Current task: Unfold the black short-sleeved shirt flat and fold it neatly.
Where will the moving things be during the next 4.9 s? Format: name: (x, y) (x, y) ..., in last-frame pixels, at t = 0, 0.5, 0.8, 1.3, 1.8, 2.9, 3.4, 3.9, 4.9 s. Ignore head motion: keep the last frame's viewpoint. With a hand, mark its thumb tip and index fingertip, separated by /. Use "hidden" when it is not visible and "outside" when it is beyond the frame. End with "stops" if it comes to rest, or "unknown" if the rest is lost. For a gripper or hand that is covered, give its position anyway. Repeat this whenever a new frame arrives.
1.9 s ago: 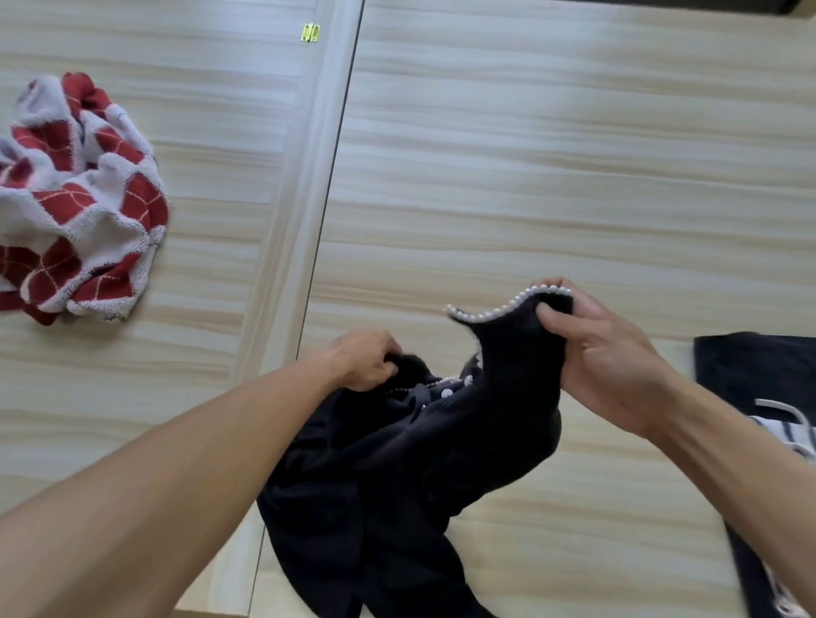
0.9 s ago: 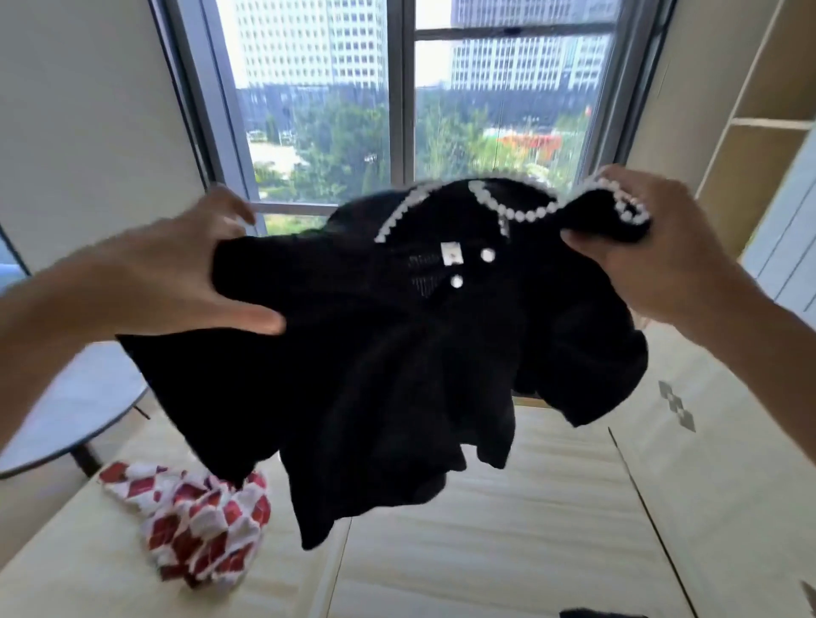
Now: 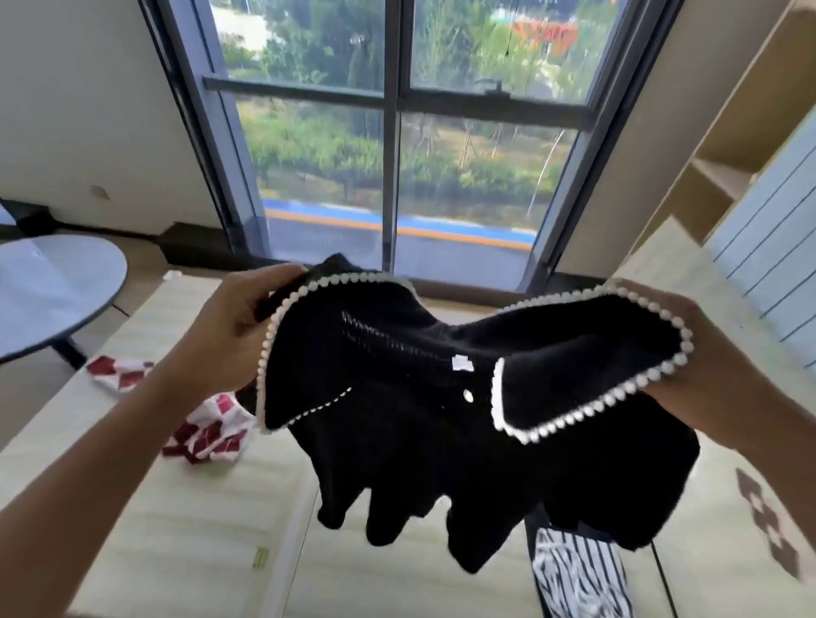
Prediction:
black short-sleeved shirt: (453, 440) (392, 452) (381, 484) (379, 485) (375, 484) (376, 484) (374, 493) (392, 491) (379, 482)
left hand: (323, 304)/(320, 311) (354, 365)/(357, 372) (361, 422)/(364, 407) (351, 530)/(342, 499) (352, 549)/(343, 510) (425, 520)/(421, 489) (426, 519)/(422, 487) (373, 474)/(370, 463) (306, 425)/(295, 433)
right hand: (591, 381)/(591, 337) (452, 401)/(446, 388) (428, 424)/(440, 408) (416, 503)/(425, 483) (475, 448)/(476, 443) (429, 421)/(432, 416) (436, 449)/(441, 431) (416, 451)/(428, 437) (382, 474)/(395, 453)

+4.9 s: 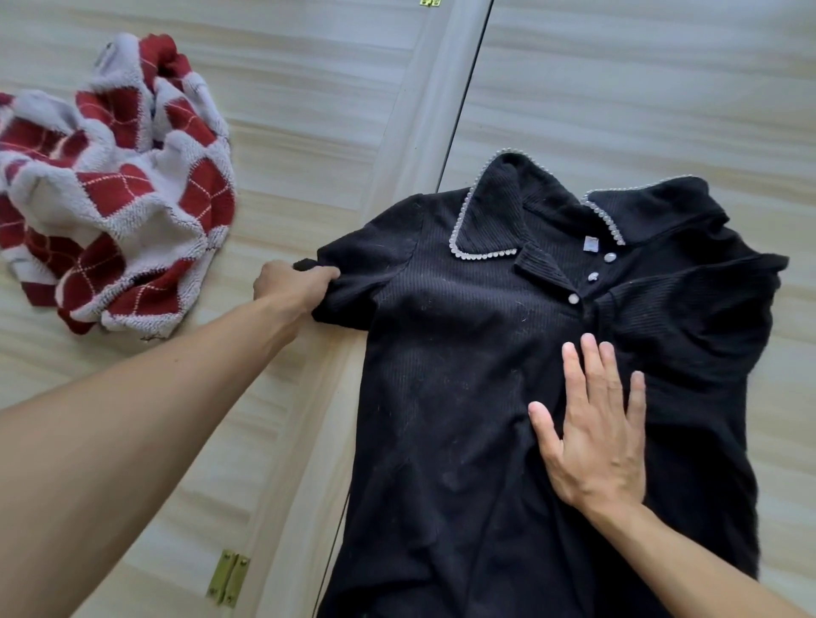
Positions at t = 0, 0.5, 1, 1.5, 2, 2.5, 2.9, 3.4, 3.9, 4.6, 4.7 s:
black short-sleeved shirt: (535, 427) (556, 436) (569, 427) (590, 450) (653, 527) (633, 545) (638, 541) (605, 517) (621, 529) (452, 470) (456, 469)
left hand: (332, 254)/(311, 272) (485, 247)/(496, 245) (505, 282)/(494, 213) (517, 226)/(513, 201) (399, 494)/(401, 467) (452, 468)/(461, 465) (493, 485)/(492, 414) (468, 446)/(437, 349) (592, 557)/(568, 464) (416, 418)/(365, 372) (434, 416)/(368, 371)
right hand: (540, 402)/(578, 349) (547, 397)/(580, 348) (663, 291)/(711, 200) (732, 276)/(713, 250) outside/(749, 606) (701, 593)/(701, 579) (728, 557)/(767, 507) (645, 544)/(777, 502) (705, 532)/(721, 485) (491, 475)/(564, 430) (490, 473)/(554, 454)

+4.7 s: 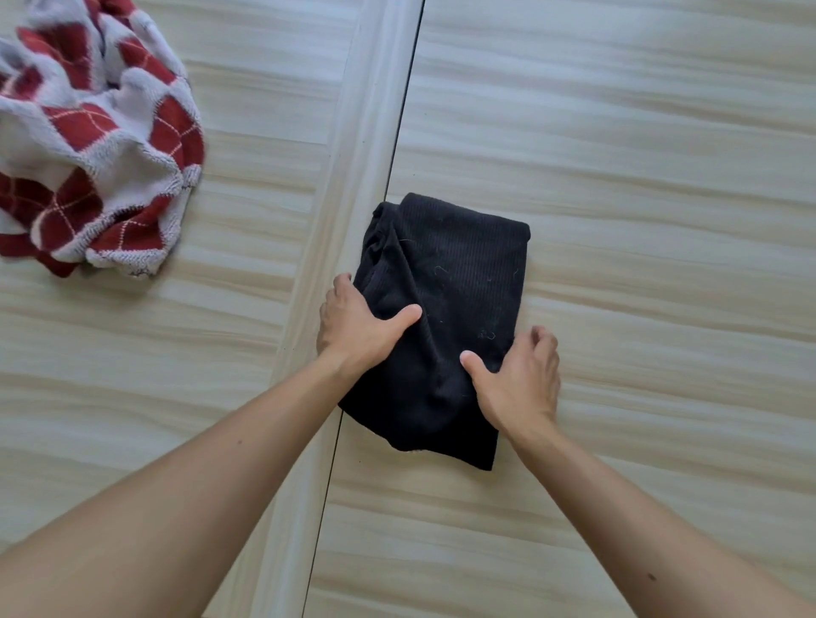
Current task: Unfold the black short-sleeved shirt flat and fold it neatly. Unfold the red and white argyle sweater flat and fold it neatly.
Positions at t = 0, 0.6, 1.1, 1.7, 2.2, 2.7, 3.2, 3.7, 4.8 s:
black short-sleeved shirt: (440, 331) outside outside outside outside stops
red and white argyle sweater: (96, 143) (96, 143) (96, 143) (96, 143) (96, 143) (96, 143) (110, 148) (310, 303) hidden
left hand: (417, 311)/(353, 285) (622, 390)/(637, 343) outside outside outside (260, 219)/(227, 156) (144, 221)/(139, 171) (310, 313)/(311, 313) unknown
right hand: (466, 355)/(517, 338) (727, 417)/(751, 380) outside outside outside (387, 247)/(437, 156) (285, 272)/(311, 201) (369, 266)/(357, 283) unknown

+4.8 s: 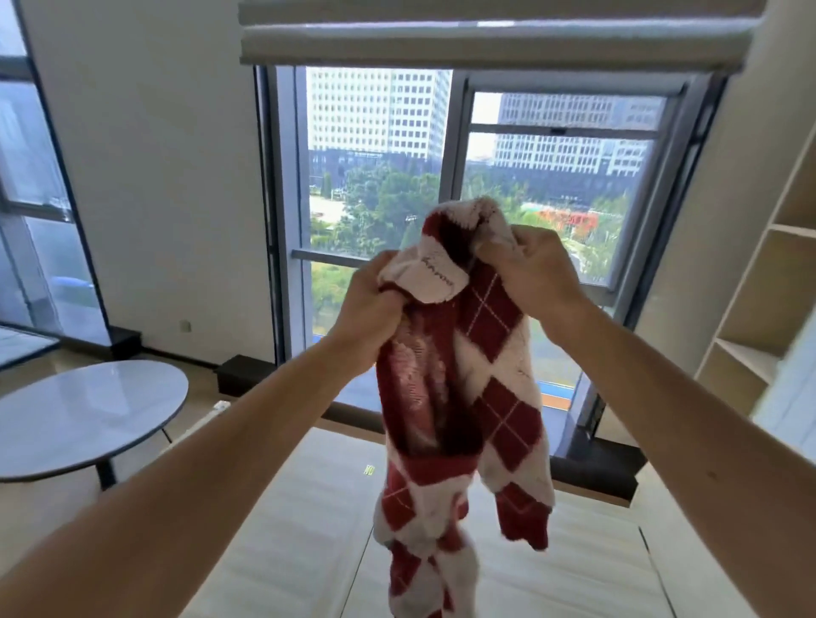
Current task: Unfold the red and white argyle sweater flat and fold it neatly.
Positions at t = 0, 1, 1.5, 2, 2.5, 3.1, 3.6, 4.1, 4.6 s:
red and white argyle sweater: (453, 395) (458, 425) (425, 458) (403, 579) (379, 573) (363, 611) outside outside outside
left hand: (409, 298)/(425, 270) (336, 323)/(349, 337) (323, 249)/(309, 258) (307, 418)/(291, 417) (290, 496)/(280, 496) (352, 593)/(353, 567) outside outside outside
right hand: (475, 245)/(491, 256) (639, 252)/(606, 246) (656, 274)/(649, 276) (585, 423)/(579, 453) (539, 539)/(531, 553) (416, 584)/(429, 565) outside outside outside

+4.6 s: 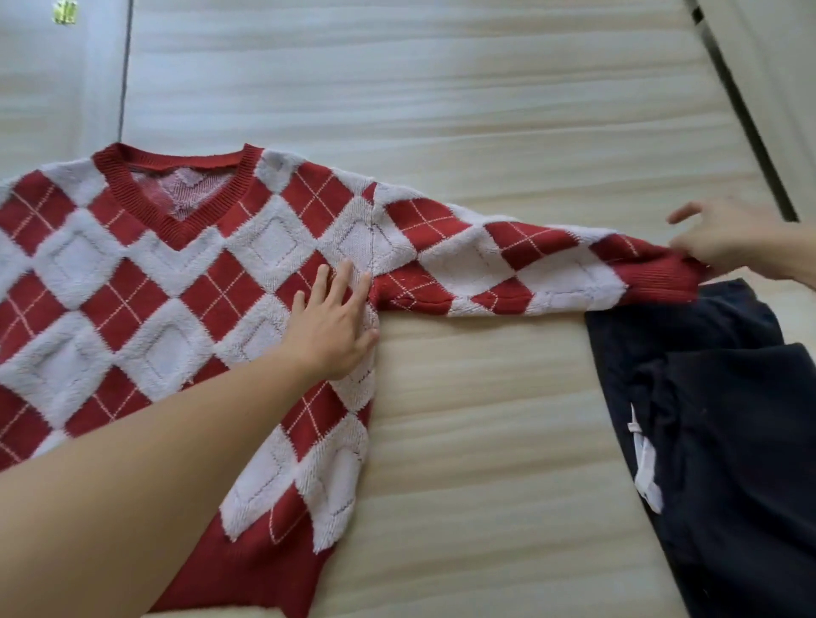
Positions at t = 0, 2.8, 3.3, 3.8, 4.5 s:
red and white argyle sweater: (166, 370) hidden (183, 377) (211, 379) (81, 457)

